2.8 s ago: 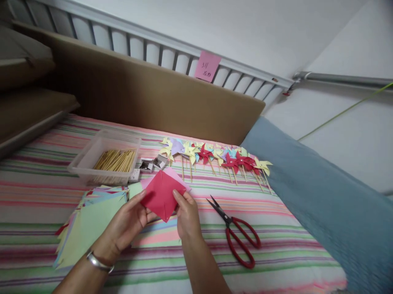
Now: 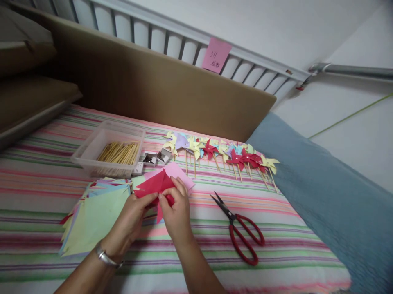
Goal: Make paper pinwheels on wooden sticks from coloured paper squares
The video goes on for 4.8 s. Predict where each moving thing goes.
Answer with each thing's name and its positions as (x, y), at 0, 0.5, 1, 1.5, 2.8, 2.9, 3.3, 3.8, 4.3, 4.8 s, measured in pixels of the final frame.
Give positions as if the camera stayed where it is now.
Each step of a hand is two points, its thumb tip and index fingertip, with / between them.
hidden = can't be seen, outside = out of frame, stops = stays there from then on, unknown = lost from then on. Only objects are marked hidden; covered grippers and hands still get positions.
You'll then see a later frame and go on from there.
red paper square (pinwheel head): (158, 191) (161, 200) (165, 199) (147, 187) (156, 192) (157, 193) (159, 195) (159, 195) (167, 214) (166, 215)
left hand: (161, 192)/(161, 189) (164, 200)/(164, 197) (167, 199)/(166, 197) (150, 186)/(147, 187) (158, 193)/(157, 193) (159, 194)/(158, 194) (162, 196)/(161, 196) (162, 197)/(162, 195) (167, 217)/(168, 219) (165, 219)/(165, 220)
right hand: (163, 195)/(160, 198) (167, 195)/(170, 179) (166, 196)/(172, 178) (167, 191)/(169, 179) (161, 200)/(159, 201) (161, 199)/(160, 202) (162, 199)/(162, 203) (164, 199)/(164, 203) (171, 213)/(166, 187) (170, 216)/(164, 189)

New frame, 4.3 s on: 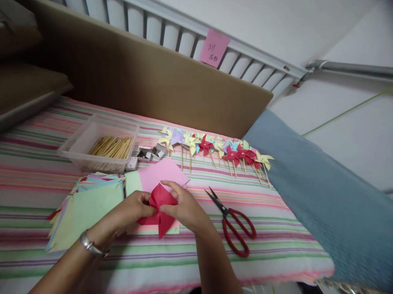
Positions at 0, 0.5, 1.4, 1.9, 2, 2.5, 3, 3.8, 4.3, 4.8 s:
red paper square (pinwheel head): (159, 208) (159, 210) (163, 194) (143, 182) (139, 182) (145, 187) (146, 189) (151, 194) (152, 195) (158, 209)
left hand: (160, 212)/(161, 213) (157, 213)/(158, 215) (165, 193)/(166, 190) (145, 181)/(144, 179) (142, 180)/(141, 177) (148, 186)/(146, 185) (151, 188)/(151, 187) (156, 194)/(157, 190) (156, 196)/(156, 193) (159, 212)/(162, 211)
right hand: (163, 208)/(159, 182) (162, 210)/(157, 184) (164, 190)/(168, 174) (165, 196)/(158, 180) (164, 201)/(152, 186) (159, 198)/(154, 196) (155, 197)/(151, 199) (159, 196)/(157, 199) (162, 195)/(162, 188) (164, 208)/(156, 185)

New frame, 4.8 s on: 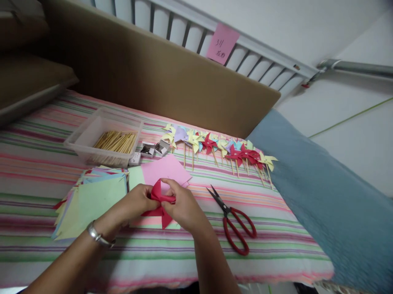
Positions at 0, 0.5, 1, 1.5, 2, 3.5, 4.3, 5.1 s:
red paper square (pinwheel head): (160, 203) (167, 189) (160, 187) (144, 177) (150, 181) (156, 188) (157, 188) (56, 145)
left hand: (161, 207)/(164, 205) (165, 185)/(165, 183) (164, 185)/(162, 185) (148, 176)/(144, 175) (153, 180)/(149, 181) (161, 187)/(158, 188) (164, 187)/(162, 187) (62, 149)/(56, 148)
right hand: (166, 203)/(159, 181) (171, 184)/(177, 169) (164, 184)/(171, 170) (164, 199)/(152, 184) (161, 192)/(158, 191) (163, 189)/(161, 190) (162, 189)/(166, 193) (148, 152)/(148, 154)

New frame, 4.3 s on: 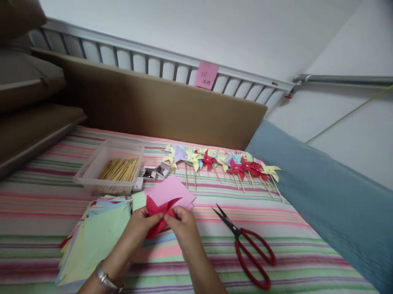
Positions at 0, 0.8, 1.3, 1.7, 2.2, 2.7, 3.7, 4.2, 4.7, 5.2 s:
red paper square (pinwheel head): (161, 215) (69, 182) (55, 184) (48, 185) (54, 186) (61, 185) (156, 205) (162, 213) (156, 209) (159, 210)
left hand: (168, 213)/(166, 213) (74, 185)/(69, 185) (57, 184)/(60, 188) (52, 185)/(56, 189) (56, 185)/(57, 188) (64, 186)/(60, 190) (160, 202)/(159, 199) (168, 209)/(169, 205) (162, 205)/(163, 202) (165, 208)/(165, 205)
right hand: (166, 216)/(171, 220) (151, 176)/(151, 178) unknown

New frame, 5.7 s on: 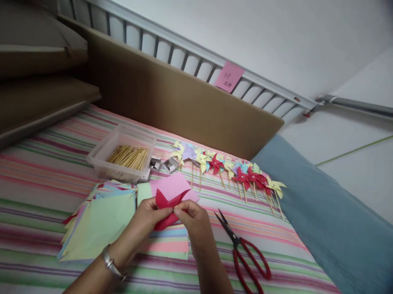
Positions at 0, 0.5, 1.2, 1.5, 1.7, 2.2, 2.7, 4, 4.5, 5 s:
red paper square (pinwheel head): (169, 209) (169, 209) (168, 206) (168, 206) (162, 221) (107, 200) (104, 201) (179, 214) (175, 209) (176, 208)
left hand: (178, 207)/(177, 205) (178, 209)/(177, 209) (177, 206)/(176, 202) (173, 206)/(169, 207) (165, 222)/(163, 215) (103, 208)/(119, 203) (105, 205)/(118, 200) (182, 209)/(182, 211) (174, 202)/(177, 202) (172, 203)/(175, 203)
right hand: (175, 209)/(175, 211) (177, 208)/(177, 211) (177, 208)/(179, 192) (193, 198)/(194, 191) (182, 179)/(182, 175) (121, 157)/(120, 154) (122, 151)/(123, 152) (191, 208)/(186, 203) (188, 205)/(185, 205) (189, 209)/(186, 207)

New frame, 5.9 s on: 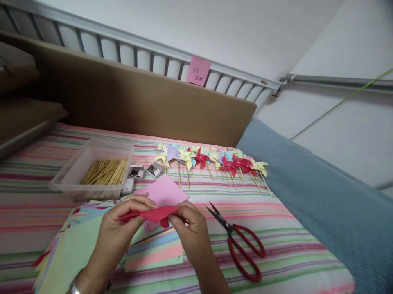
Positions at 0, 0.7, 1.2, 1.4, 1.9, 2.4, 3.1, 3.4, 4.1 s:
red paper square (pinwheel head): (155, 215) (154, 217) (158, 221) (156, 219) (158, 220) (166, 227) stops
wooden stick: (167, 210) (161, 211) (166, 211) (166, 210) (165, 213) (176, 214) (169, 215) stops
left hand: (149, 212)/(150, 213) (149, 213)/(149, 213) (153, 214)/(153, 217) (152, 214)/(151, 216) (153, 214)/(154, 217) (161, 220)/(162, 223) (158, 220)/(162, 220) stops
right hand: (169, 215)/(163, 214) (170, 215)/(165, 216) (171, 214)/(167, 216) (174, 214)/(167, 214) (176, 219)/(166, 215) (177, 215)/(169, 214) (172, 218)/(165, 217) (173, 220)/(162, 215) (173, 222)/(162, 216)

